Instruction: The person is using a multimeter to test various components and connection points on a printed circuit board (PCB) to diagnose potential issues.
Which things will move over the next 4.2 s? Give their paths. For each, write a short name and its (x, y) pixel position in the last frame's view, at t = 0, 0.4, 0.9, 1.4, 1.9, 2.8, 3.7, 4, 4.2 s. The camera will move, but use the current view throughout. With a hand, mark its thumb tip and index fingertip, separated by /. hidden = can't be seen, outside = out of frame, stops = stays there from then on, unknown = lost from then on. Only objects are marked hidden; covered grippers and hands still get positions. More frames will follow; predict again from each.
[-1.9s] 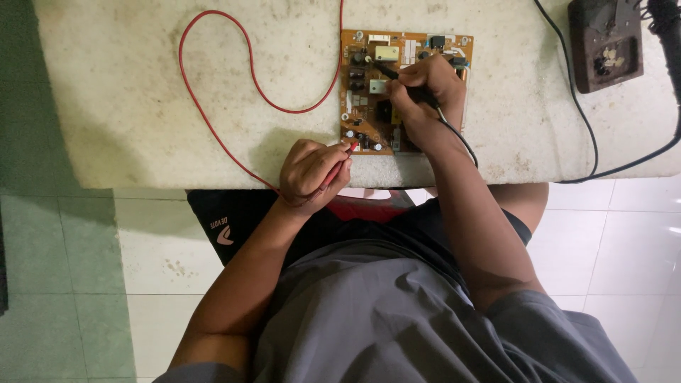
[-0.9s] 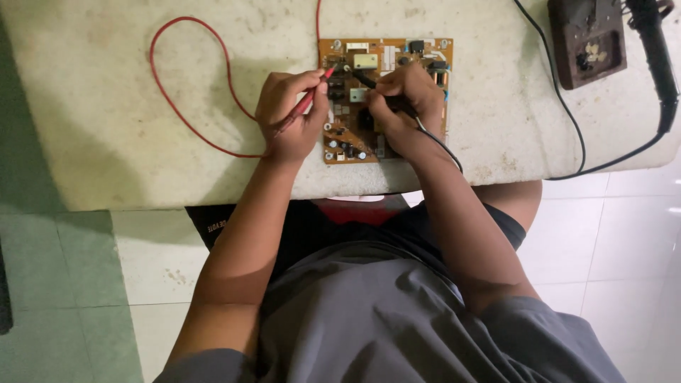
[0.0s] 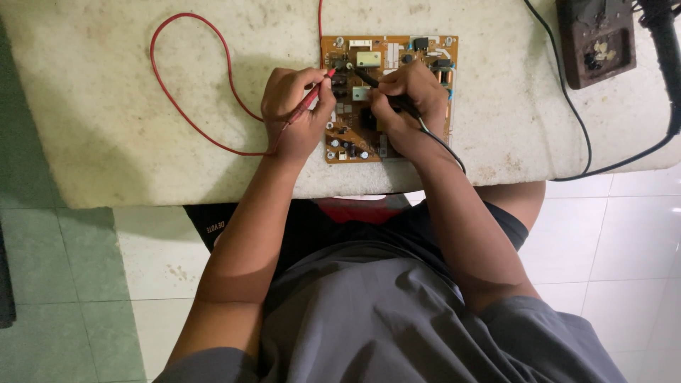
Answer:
red multimeter probe: (309, 100) (292, 94) (294, 94) (295, 94) (295, 95) (294, 97) (301, 100) stops
left hand: (323, 77)/(322, 74) (308, 78)/(308, 80) (310, 78)/(310, 82) (310, 78)/(310, 85) (310, 79)/(311, 85) (308, 82)/(309, 87) (311, 88)/(311, 93) stops
right hand: (374, 89)/(386, 101) (373, 99)/(377, 112) (370, 99)/(378, 112) (369, 99)/(374, 111) (374, 95)/(381, 109) (367, 99)/(372, 112) stops

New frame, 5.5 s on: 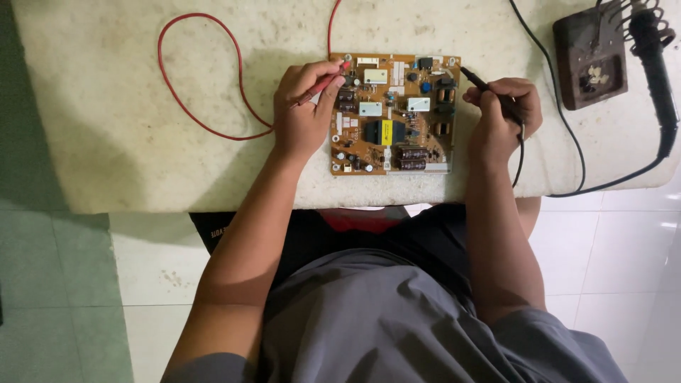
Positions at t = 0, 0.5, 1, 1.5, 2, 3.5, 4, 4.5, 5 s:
black multimeter probe: (492, 94) (498, 79) (494, 92) (470, 106) (458, 104) (445, 106) stops
right hand: (487, 95)/(491, 95) (496, 75)/(502, 81) (489, 93)/(500, 100) (467, 102)/(474, 114) (457, 109)/(461, 118) (443, 106)/(445, 114) stops

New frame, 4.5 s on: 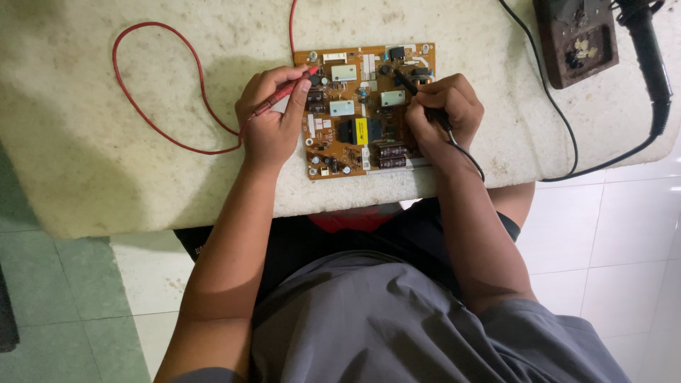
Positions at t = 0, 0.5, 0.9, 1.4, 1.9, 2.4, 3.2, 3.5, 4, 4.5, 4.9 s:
red multimeter probe: (282, 93) (282, 92) (282, 93) (283, 92) (282, 92) (283, 93) (315, 100) (324, 100) (327, 100) (321, 98) (322, 98)
left hand: (305, 82)/(302, 73) (304, 81)/(302, 74) (305, 81)/(302, 73) (304, 81)/(302, 72) (304, 80)/(302, 72) (305, 81)/(302, 73) (338, 87)/(340, 85) (351, 91)/(348, 92) (357, 94)/(351, 90) (343, 86)/(343, 84) (345, 87)/(343, 87)

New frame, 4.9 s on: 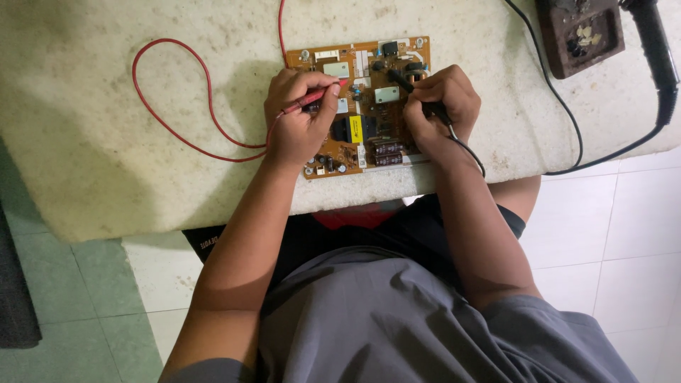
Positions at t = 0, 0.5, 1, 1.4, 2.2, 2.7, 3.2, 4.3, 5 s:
black multimeter probe: (420, 97) (423, 100) (407, 107) (400, 106) (393, 111) stops
right hand: (415, 92)/(418, 102) (418, 92)/(423, 106) (401, 103)/(405, 112) (395, 105)/(396, 117) (392, 112)/(392, 120) stops

